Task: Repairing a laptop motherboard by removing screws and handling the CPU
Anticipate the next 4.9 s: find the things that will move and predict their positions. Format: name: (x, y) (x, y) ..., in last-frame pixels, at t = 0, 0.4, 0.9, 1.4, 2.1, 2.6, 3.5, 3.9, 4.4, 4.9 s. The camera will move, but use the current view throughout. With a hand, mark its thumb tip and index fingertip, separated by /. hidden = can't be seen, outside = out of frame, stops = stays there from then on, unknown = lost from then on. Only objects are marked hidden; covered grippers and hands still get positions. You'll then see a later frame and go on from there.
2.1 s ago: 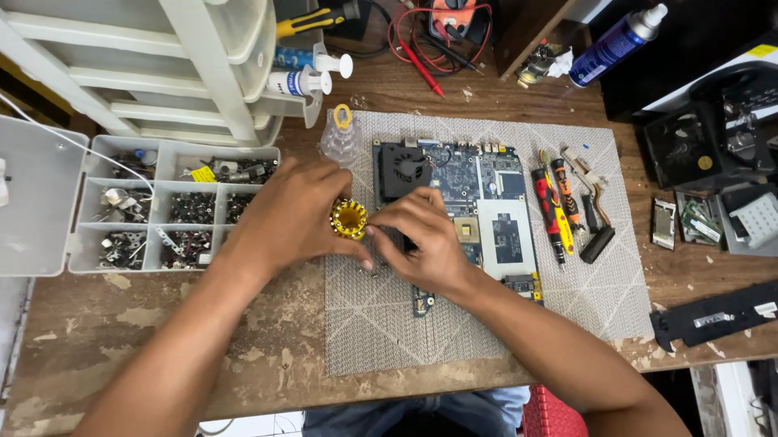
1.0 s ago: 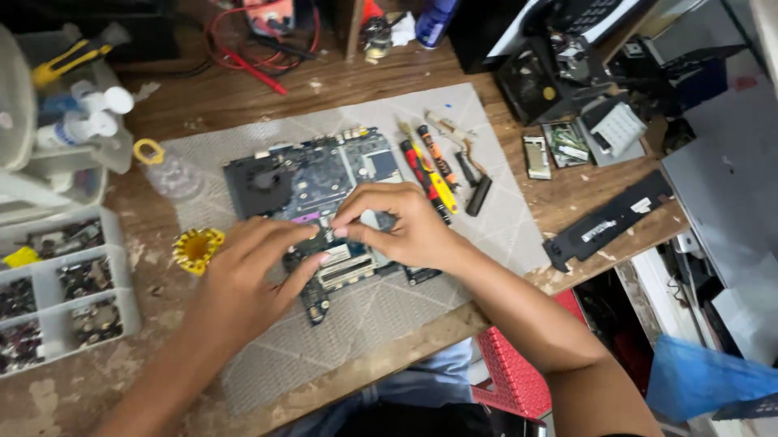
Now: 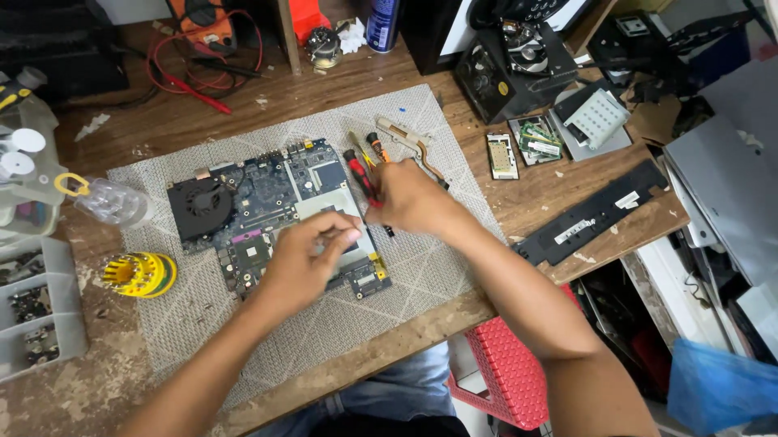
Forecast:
red and black screwdriver: (363, 182) (392, 134) (432, 126) (416, 138) (304, 150) (246, 184) (214, 201) (212, 206) (206, 215) (206, 210)
small screwdriver bit: (361, 226) (387, 211) (383, 204) (364, 199) (278, 222) (230, 234) hidden hidden hidden hidden
left hand: (352, 237)/(360, 244) (386, 218)/(394, 221) (380, 211)/(384, 207) (360, 204)/(367, 202) (248, 216)/(264, 206) (230, 255)/(230, 212) (248, 260)/(203, 182) stops
right hand: (366, 216)/(375, 204) (382, 165)/(384, 134) (412, 154)/(420, 122) (396, 164)/(404, 131) (287, 184)/(313, 81) (249, 206)/(246, 132) (232, 220)/(204, 171) (232, 224)/(205, 178) (227, 228)/(199, 195) (222, 229)/(202, 190)

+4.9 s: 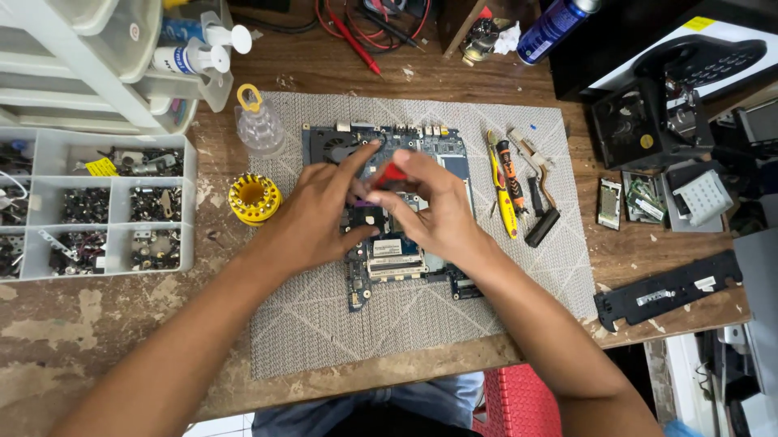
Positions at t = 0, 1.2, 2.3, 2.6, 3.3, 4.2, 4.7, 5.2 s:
red and black screwdriver: (388, 175) (401, 170) (522, 160) (502, 178) (511, 182) stops
square CPU chip: (368, 218) (368, 218) (368, 218) (368, 218) (368, 218) (379, 215) (393, 203) (395, 205)
left hand: (369, 232)/(376, 145) (406, 181)/(408, 145) (383, 247)/(389, 211) (376, 241)/(383, 207) (364, 240)/(363, 204) (368, 221)/(360, 211) (399, 219)/(399, 204) (403, 218)/(403, 203)
right hand: (376, 196)/(396, 155) (388, 191)/(398, 144) (494, 172)/(499, 123) (471, 188)/(473, 157) (433, 201)/(427, 191) (389, 222)/(381, 213) (407, 212)/(394, 203) (407, 216)/(406, 222)

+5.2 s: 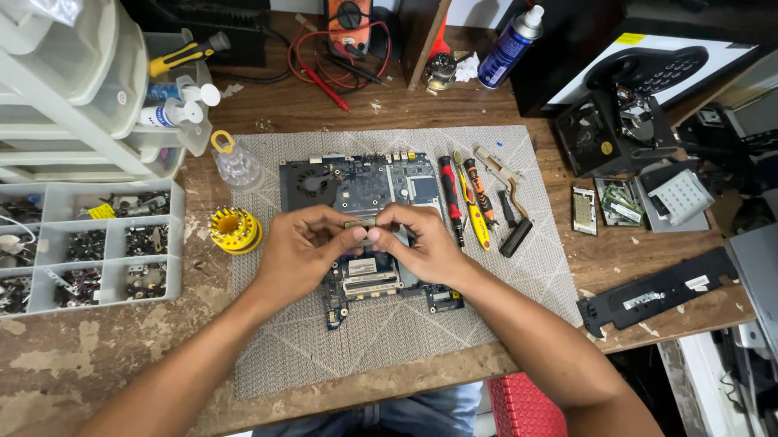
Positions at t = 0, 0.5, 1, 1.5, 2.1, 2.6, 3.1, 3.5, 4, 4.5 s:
square CPU chip: (360, 226) (368, 229) (341, 217) (332, 216) (318, 205) (319, 199) (308, 194) (308, 196) (312, 195) (355, 227)
small black brush: (507, 208) (507, 208) (507, 208) (501, 207) (494, 207) (383, 232) (343, 227) (350, 246) (362, 222) (384, 226)
left hand: (365, 237)/(365, 223) (371, 241)/(369, 220) (337, 218)/(342, 201) (332, 214)/(337, 208) (325, 206)/(332, 194) (320, 201)/(336, 192) (305, 194)/(325, 184) (302, 199)/(323, 178) (298, 204)/(310, 160) (350, 235)/(372, 211)
right hand: (370, 235)/(370, 241) (381, 225)/(377, 243) (370, 228)/(371, 232) (443, 193)/(443, 190) (489, 206)/(493, 196) (377, 242)/(366, 233) (346, 231)/(346, 237) (338, 256)/(338, 255) (349, 218)/(345, 216) (382, 224)/(374, 221)

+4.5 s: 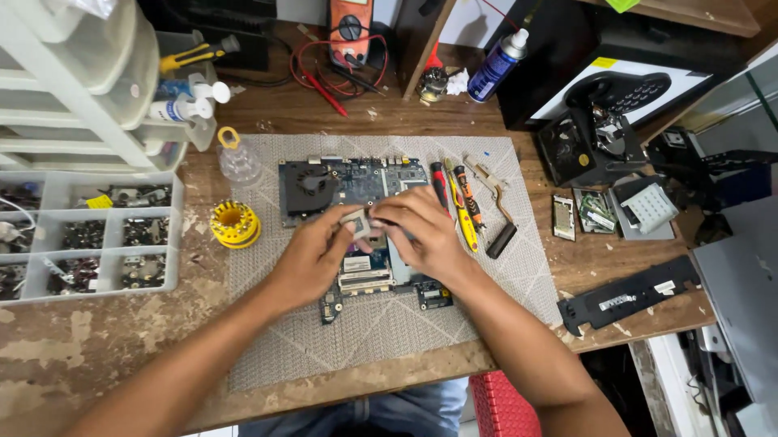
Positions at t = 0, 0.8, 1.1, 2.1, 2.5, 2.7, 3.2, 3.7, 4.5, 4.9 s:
square CPU chip: (355, 223) (371, 243) (369, 243) (371, 246) (364, 236) (367, 240) (368, 244) (368, 254) (363, 253) (367, 246)
small black brush: (384, 221) (407, 231) (401, 235) (404, 241) (402, 250) (396, 236) (403, 236) (379, 248) (375, 246) (399, 239)
left hand: (351, 230)/(371, 209) (365, 248)/(387, 234) (366, 248)/(386, 234) (366, 251)/(388, 238) (361, 241)/(380, 222) (363, 244)/(384, 226) (366, 245)/(388, 230) (366, 260)/(377, 223) stops
right hand: (381, 221)/(373, 218) (389, 227)/(382, 224) (385, 232)/(378, 231) (385, 241)/(377, 239) (381, 254)/(372, 250) (385, 235)/(375, 230) (385, 234)/(376, 231) (367, 250)/(359, 246) (362, 248)/(353, 244) (387, 243)/(381, 237)

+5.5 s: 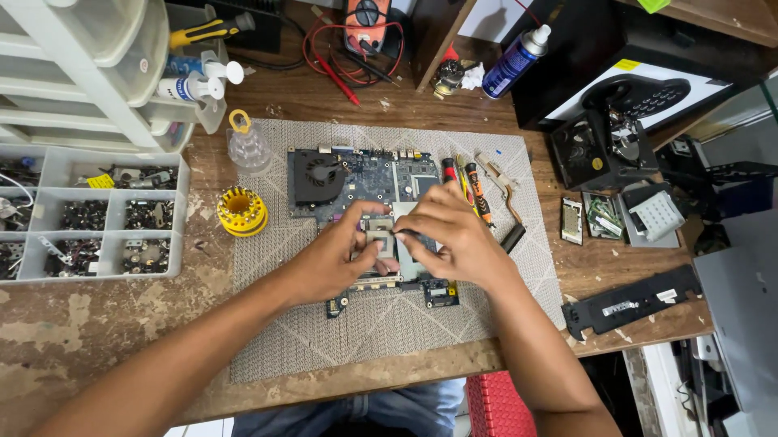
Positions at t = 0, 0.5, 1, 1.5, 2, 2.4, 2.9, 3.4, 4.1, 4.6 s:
small black brush: (416, 237) (393, 244) (397, 240) (415, 236) (406, 233) (398, 243) (422, 226) (418, 226) (413, 224) (410, 229)
right hand: (402, 239)/(393, 231) (378, 244)/(366, 238) (383, 242)/(372, 238) (397, 238)/(390, 231) (392, 235)/(384, 229) (382, 241)/(371, 239) (410, 228)/(404, 225) (404, 228)/(397, 224) (400, 224)/(391, 220) (394, 231)/(384, 228)

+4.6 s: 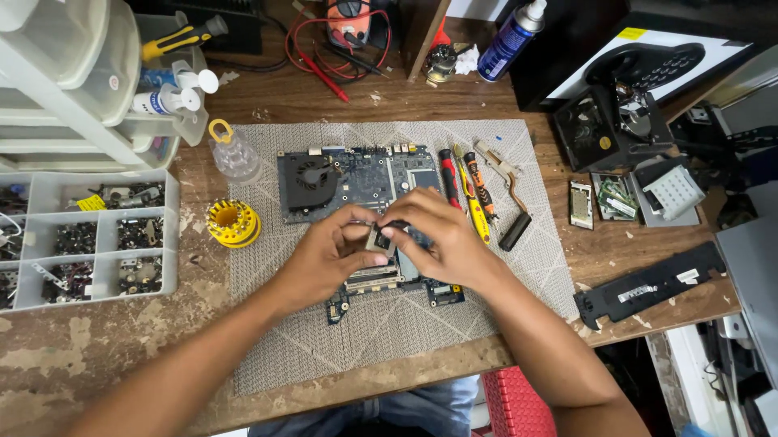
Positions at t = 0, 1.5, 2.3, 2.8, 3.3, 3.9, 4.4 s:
small black brush: (404, 228) (415, 242) (422, 243) (410, 235) (419, 227) (405, 233) (416, 231)
right hand: (387, 231)/(376, 228) (399, 251)/(390, 248) (402, 256)/(393, 255) (390, 234)/(381, 231) (406, 231)/(402, 231) (392, 238)/(383, 236) (401, 237)/(395, 238)

